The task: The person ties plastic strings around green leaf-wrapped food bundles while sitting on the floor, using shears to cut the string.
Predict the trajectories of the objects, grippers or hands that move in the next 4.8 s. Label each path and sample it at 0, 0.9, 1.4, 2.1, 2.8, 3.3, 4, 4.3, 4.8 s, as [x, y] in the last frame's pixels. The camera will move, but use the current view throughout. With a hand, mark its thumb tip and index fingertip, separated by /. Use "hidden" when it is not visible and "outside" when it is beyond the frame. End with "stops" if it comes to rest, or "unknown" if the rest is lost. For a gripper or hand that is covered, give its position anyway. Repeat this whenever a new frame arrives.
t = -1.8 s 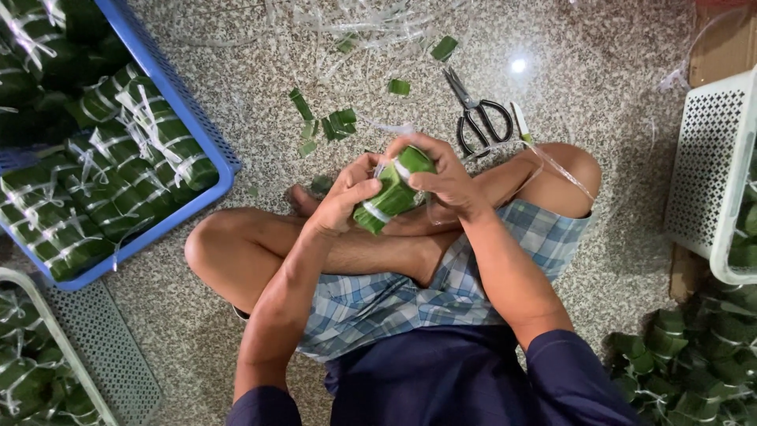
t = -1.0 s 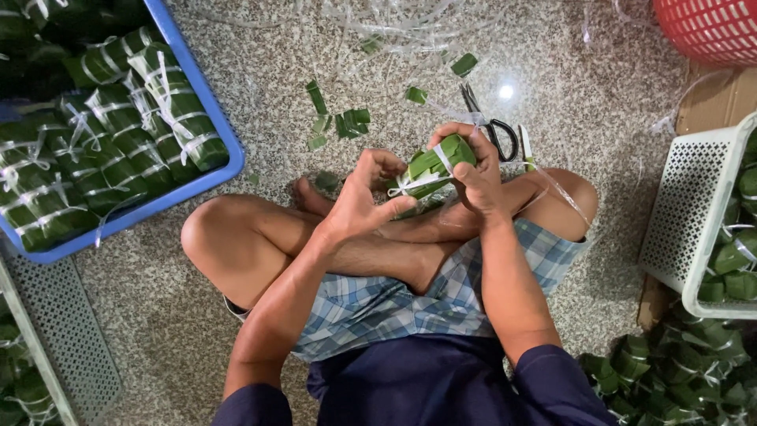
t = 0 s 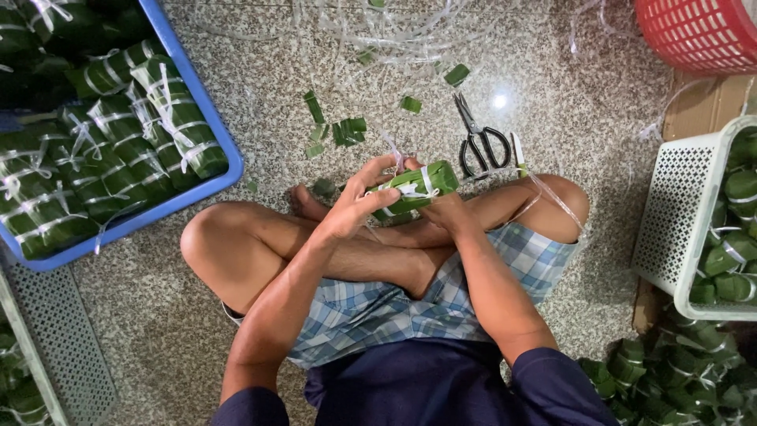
green leaf-wrapped bundle: [414, 189] [411, 185] [383, 154] [391, 174] [397, 159] [407, 152] [375, 163] stops
long translucent plastic string: [538, 186] [539, 189] [537, 189] [515, 194] [516, 199] [503, 205] [498, 200] [487, 201] [488, 197]
left hand: [398, 191]/[399, 155] [396, 191]/[410, 169] [377, 168]/[376, 143] [383, 183]/[384, 187] [393, 164]/[392, 159] [400, 169]/[393, 139] [356, 130]/[364, 137] [354, 135]/[360, 139] [366, 147]/[366, 143]
right hand: [400, 197]/[401, 183] [411, 193]/[407, 196] [410, 194]/[413, 202] [399, 177]/[408, 183] [407, 161]/[408, 173] [405, 155]/[404, 167] [363, 192]/[389, 180] [366, 187]/[385, 184] [381, 162]/[391, 180]

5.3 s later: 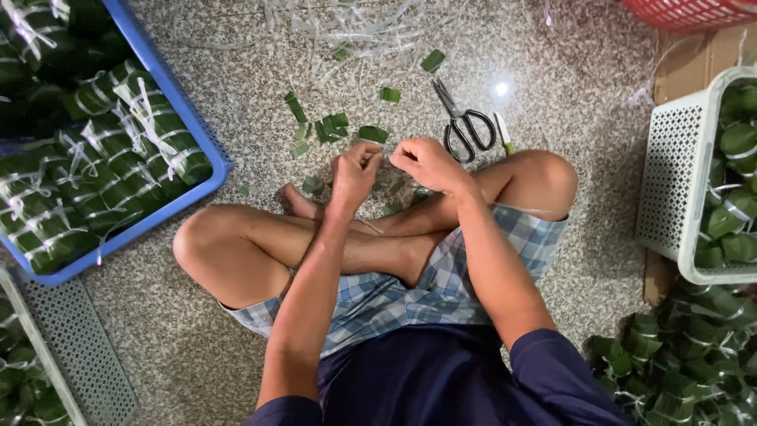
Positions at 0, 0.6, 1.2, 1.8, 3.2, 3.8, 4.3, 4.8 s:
long translucent plastic string: [487, 204] [484, 186] [479, 185] [478, 178] [491, 163] [481, 166] stops
left hand: [379, 153]/[383, 150] [371, 150]/[375, 153] [375, 159]/[374, 152] [370, 157]/[372, 165] [382, 162]/[379, 158] [370, 158]/[374, 156] [367, 155]/[368, 150] [370, 159]/[373, 155]
right hand: [390, 153]/[400, 169] [371, 208]/[375, 207] [381, 161]/[389, 178] [376, 155]/[376, 165] [400, 153]/[408, 173] [373, 159]/[377, 157] [372, 160]/[376, 159] [376, 165]/[379, 164]

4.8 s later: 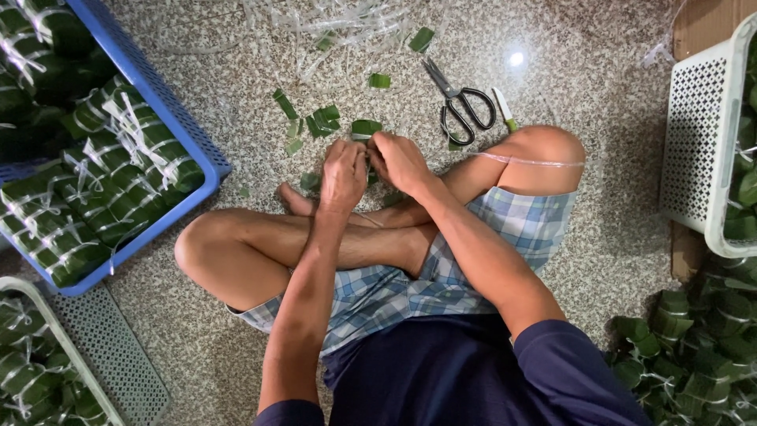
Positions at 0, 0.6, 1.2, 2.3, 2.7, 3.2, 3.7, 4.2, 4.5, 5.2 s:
green leaf-wrapped bundle: [367, 149] [367, 149] [367, 149] [367, 149] [367, 149] [367, 149] [367, 149] [371, 158] [229, 271] [150, 367]
black-handled shears: [458, 101] [458, 101] [458, 101] [487, 49] [415, 170] [383, 118] [398, 119] stops
long translucent plastic string: [479, 154] [478, 158] [479, 158] [423, 137] [470, 153] [442, 164] [433, 198] [452, 201] stops
left hand: [362, 155]/[365, 150] [362, 155]/[366, 157] [361, 165]/[359, 167] [362, 146]/[363, 148] [357, 139]/[361, 141] [355, 143]/[353, 144] [403, 236]/[407, 221] [381, 166]/[353, 137] [164, 301]/[238, 231] [196, 288]/[186, 278]
right hand: [368, 161]/[371, 159] [368, 154]/[368, 157] [383, 150]/[384, 153] [466, 69]/[489, 52] [423, 201]/[438, 164] [389, 138]/[401, 116] [477, 222]/[464, 202] [628, 290]/[666, 285] [597, 350]/[611, 315] [558, 394]/[545, 368]

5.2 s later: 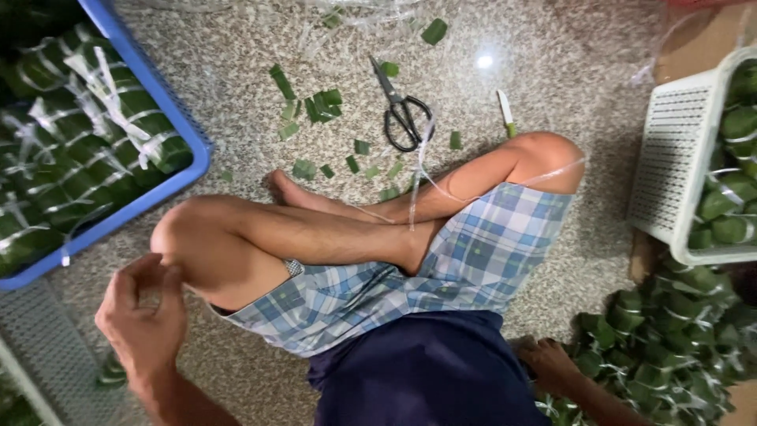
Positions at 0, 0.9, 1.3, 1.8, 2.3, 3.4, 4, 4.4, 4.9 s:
green leaf-wrapped bundle: hidden [347, 127] [344, 124] [381, 180] [384, 171] [413, 166] [413, 167] [419, 169] [400, 185]
long translucent plastic string: [444, 193] [444, 193] [518, 136] [476, 173] [485, 172] [495, 177] [496, 177] [495, 178] [489, 178]
left hand: [170, 271]/[158, 260] [366, 110]/[322, 111] [363, 115]/[346, 110] [348, 127]/[386, 151] [354, 126]/[389, 141] [388, 181]/[396, 147] [396, 189]/[401, 162] [399, 198]/[392, 158] [374, 169]/[378, 156]
right hand: [522, 376]/[509, 353] [533, 172]/[539, 154] [580, 170]/[589, 145] [396, 152]/[381, 141] [406, 163]/[386, 129] [425, 132]/[426, 129] [427, 130]/[416, 123] [439, 149]/[421, 125] [413, 156]/[398, 140]

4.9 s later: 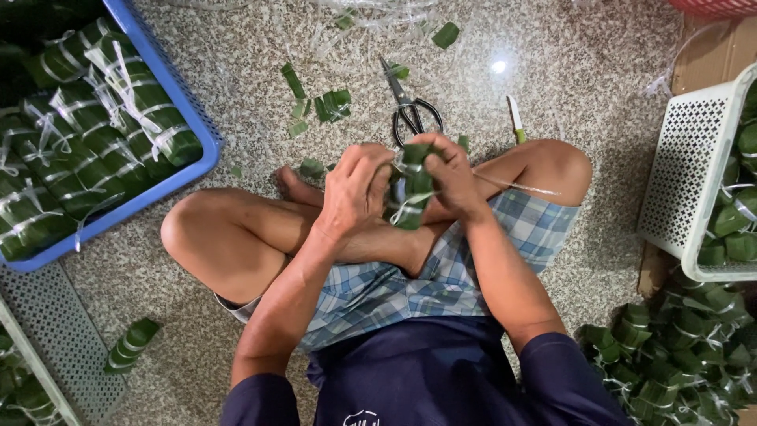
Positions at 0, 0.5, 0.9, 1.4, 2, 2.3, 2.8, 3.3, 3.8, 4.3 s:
green leaf-wrapped bundle: [413, 186] [396, 201] [419, 169] [418, 172] [414, 160] [407, 145] [404, 145] [401, 141] [416, 156] [428, 173]
black-handled shears: [407, 105] [407, 105] [407, 105] [407, 105] [407, 105] [415, 106] [463, 123] [461, 233] [446, 234] [446, 239]
long translucent plastic string: [503, 182] [494, 180] [500, 188] [500, 189] [477, 178] [399, 219] [396, 225] stops
left hand: [387, 169]/[392, 156] [395, 164]/[397, 164] [404, 201]/[404, 171] [398, 189]/[407, 180] [399, 187]/[393, 164] [394, 169]/[391, 153] [391, 169]/[390, 152] [392, 171]/[390, 154] [402, 187]/[399, 168] [404, 201]/[405, 175]
right hand: [427, 157]/[412, 141] [387, 210]/[386, 167] [404, 159]/[422, 141] [405, 163]/[423, 146] [453, 121]/[454, 116] [425, 144]/[446, 125] [457, 137]/[461, 145] [516, 260]/[448, 250] [482, 256]/[421, 229] [431, 255]/[443, 253]

